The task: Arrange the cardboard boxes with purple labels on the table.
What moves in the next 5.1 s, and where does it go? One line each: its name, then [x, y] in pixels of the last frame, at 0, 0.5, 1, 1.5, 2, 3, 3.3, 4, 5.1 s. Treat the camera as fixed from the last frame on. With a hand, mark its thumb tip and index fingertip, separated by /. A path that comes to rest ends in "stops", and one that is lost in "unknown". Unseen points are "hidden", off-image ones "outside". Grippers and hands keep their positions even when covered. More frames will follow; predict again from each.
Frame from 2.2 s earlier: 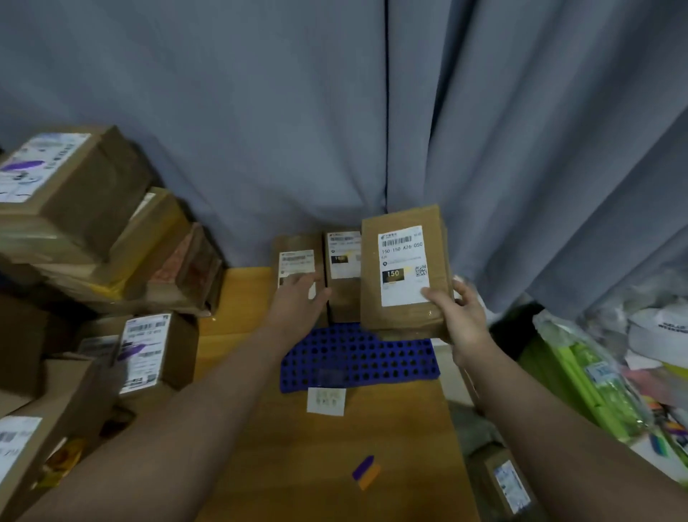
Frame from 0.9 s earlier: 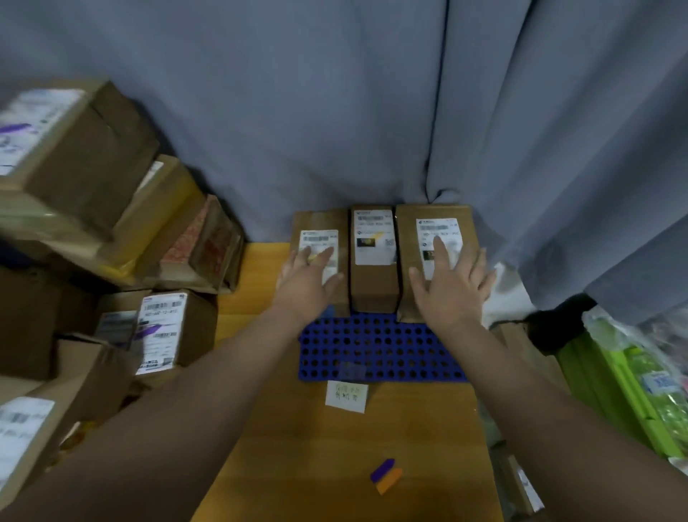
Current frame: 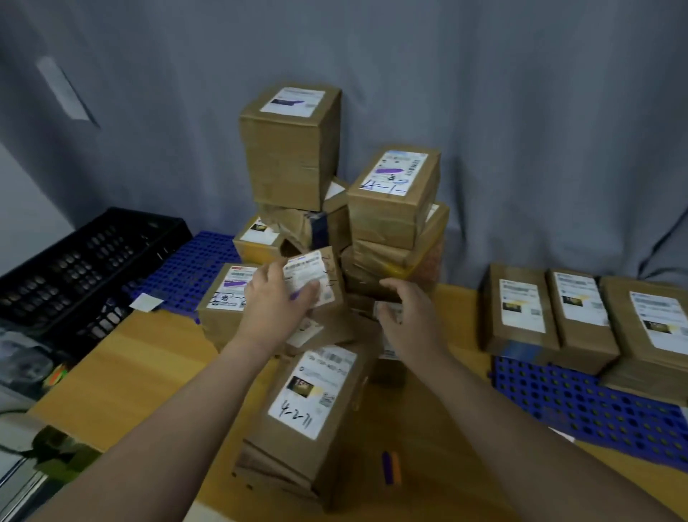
small box with purple sticker marked 2-3: [315, 288] [298, 293] [214, 249] [155, 252] [172, 253] [174, 226] stops
tall box with purple sticker and 150 label: [291, 145] [291, 145] [291, 145] [291, 145] [291, 145] [291, 145] [291, 145] [291, 145] [181, 131]
left hand: [316, 279]/[284, 260] [295, 293]/[296, 298] [197, 276]/[202, 261] [138, 249]/[138, 255] [172, 258]/[164, 242] [179, 250]/[157, 234] [181, 266]/[163, 256] [165, 179]/[165, 161] [103, 138]/[91, 111]
right hand: [379, 297]/[378, 277] [328, 284]/[330, 291] [226, 268]/[250, 266] [158, 251]/[176, 241] [186, 267]/[195, 260] [187, 287]/[224, 261] [192, 290]/[227, 262] [165, 164]/[177, 152] [164, 165]/[168, 137]

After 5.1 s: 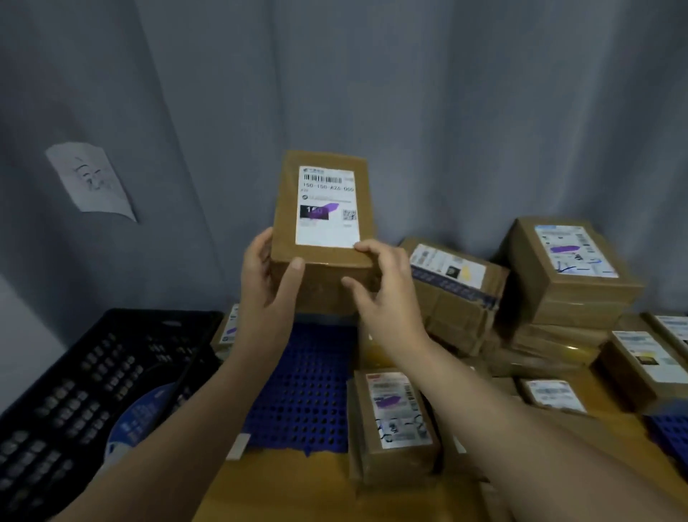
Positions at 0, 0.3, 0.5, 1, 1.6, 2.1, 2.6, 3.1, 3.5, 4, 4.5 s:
tall box with purple sticker and 150 label: [325, 228] [289, 306] [297, 323] [295, 341] [286, 333] [278, 332] stops
small box with purple sticker, red logo and black scribble: [394, 420] [394, 420] [394, 420] [394, 420] [394, 420] [394, 420] [394, 420] [393, 417] [385, 410] [322, 385] [330, 330]
left hand: [299, 259]/[282, 226] [246, 310]/[243, 287] [258, 337]/[254, 315] [236, 341]/[238, 327] [235, 329]/[237, 322] [303, 344]/[304, 331] [385, 423]/[347, 433] [381, 430]/[361, 443] [359, 416]/[355, 429] [295, 420]/[295, 417] [272, 351]/[272, 329]
right hand: [347, 277]/[356, 244] [292, 324]/[299, 298] [299, 336]/[303, 316] [284, 364]/[292, 326] [292, 361]/[286, 320] [335, 371]/[339, 329] [462, 435]/[454, 404] [451, 457]/[444, 427] [443, 409]/[443, 388] [328, 408]/[344, 382] [343, 339]/[348, 352]

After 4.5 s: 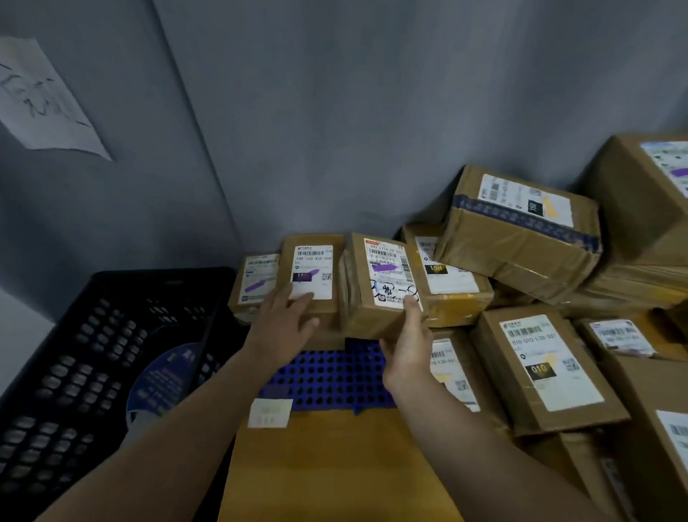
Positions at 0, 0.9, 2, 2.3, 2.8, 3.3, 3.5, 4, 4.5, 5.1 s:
cardboard box with dark blue tape: [521, 231] [521, 231] [521, 231] [521, 231] [521, 231] [521, 231] [514, 231] [516, 204] outside outside
left hand: [316, 314]/[308, 287] [307, 318]/[304, 300] [323, 295]/[319, 281] [323, 295]/[322, 278] [357, 302]/[349, 282] [574, 273]/[505, 280] [615, 229]/[511, 263] [580, 250]/[486, 248] outside outside
right hand: [406, 296]/[406, 309] [381, 299]/[400, 320] [361, 293]/[359, 262] [362, 293]/[354, 278] [446, 310]/[426, 298] [662, 315]/[634, 299] outside/[664, 287] [676, 298]/[658, 272] outside outside

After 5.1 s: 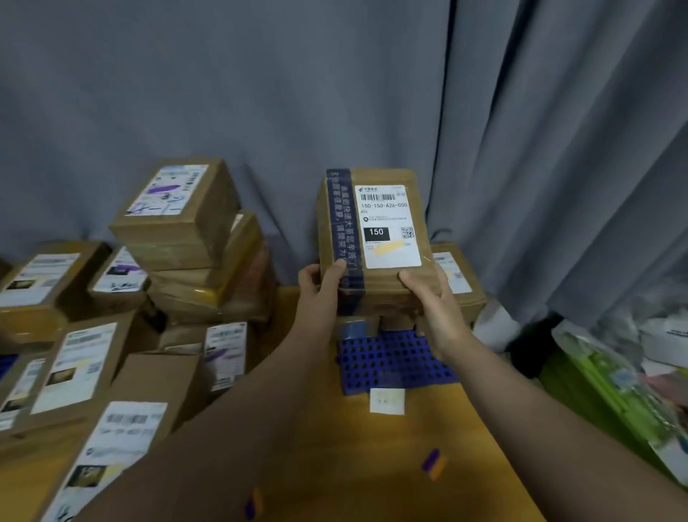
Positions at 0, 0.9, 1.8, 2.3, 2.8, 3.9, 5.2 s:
cardboard box with dark blue tape: [376, 239] [451, 257] stops
box with purple sticker marked 4-1 in blue: [177, 213] [177, 213] [177, 213] [184, 207] [184, 209] outside [17, 289]
left hand: [342, 262]/[332, 265] [444, 261]/[431, 250] [263, 230]/[258, 219] [206, 217]/[139, 188] [202, 220]/[147, 199] outside outside
right hand: [394, 271]/[414, 251] [485, 254]/[493, 264] [285, 241]/[285, 221] [248, 245]/[245, 225] [263, 254]/[257, 239] outside outside

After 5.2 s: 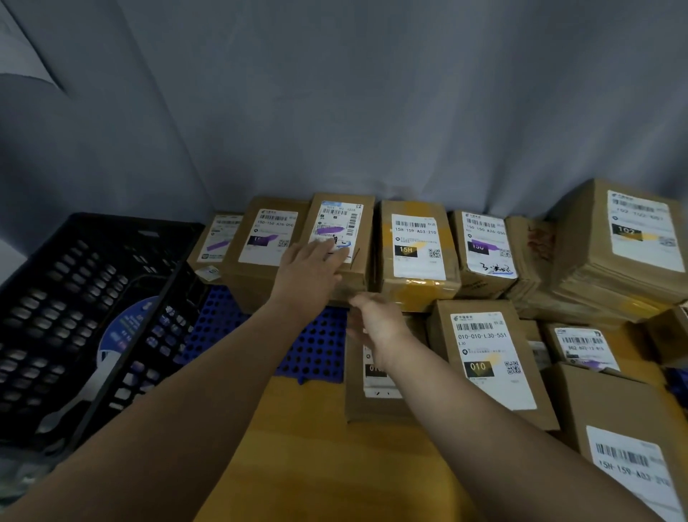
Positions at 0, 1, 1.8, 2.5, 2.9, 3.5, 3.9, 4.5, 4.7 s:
box with purple sticker marked 4-1 in blue: [337, 242] [320, 242] stops
long flat box marked 4-2-71: [621, 447] [621, 447] outside outside outside outside outside stops
left hand: [339, 270]/[346, 240] [512, 356]/[486, 332] [668, 465]/[619, 438] outside outside outside outside [656, 422]/[641, 409] [577, 412]/[544, 384]
right hand: [352, 299]/[349, 297] [580, 333]/[574, 338] [686, 439]/[640, 427] outside outside outside outside outside [647, 418]/[642, 416]

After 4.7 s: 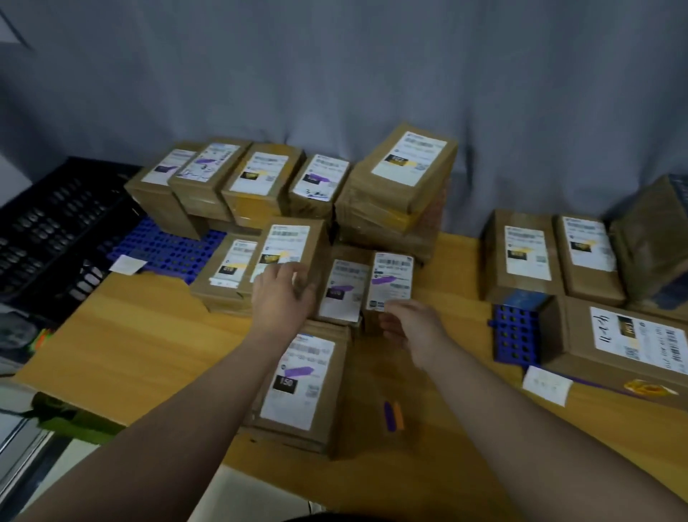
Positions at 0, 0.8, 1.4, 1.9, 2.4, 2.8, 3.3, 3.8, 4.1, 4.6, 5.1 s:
cardboard box with 010 label and yellow sticker: [286, 258] [283, 259] [347, 214] [544, 241] [596, 227] [603, 237] [609, 234] stops
yellow-taped box with 102 label: [403, 175] [403, 175] [403, 175] [403, 175] [403, 175] [403, 175] [403, 175] [403, 175] [403, 175] [408, 167] [421, 164]
left hand: [311, 283]/[299, 265] [297, 273]/[261, 233] [304, 263]/[287, 218] [519, 280]/[493, 252] [596, 238]/[552, 234] [598, 243]/[574, 246] [611, 237]/[569, 225] [587, 239]/[549, 231] [505, 219]/[493, 201] [415, 201]/[366, 148] [440, 196]/[400, 152]
right hand: [384, 305]/[384, 304] [315, 266]/[323, 275] [335, 262]/[375, 224] [578, 278]/[574, 267] outside outside outside [651, 274]/[682, 236] [535, 263]/[545, 231] [449, 236]/[465, 206] [474, 242]/[491, 212]

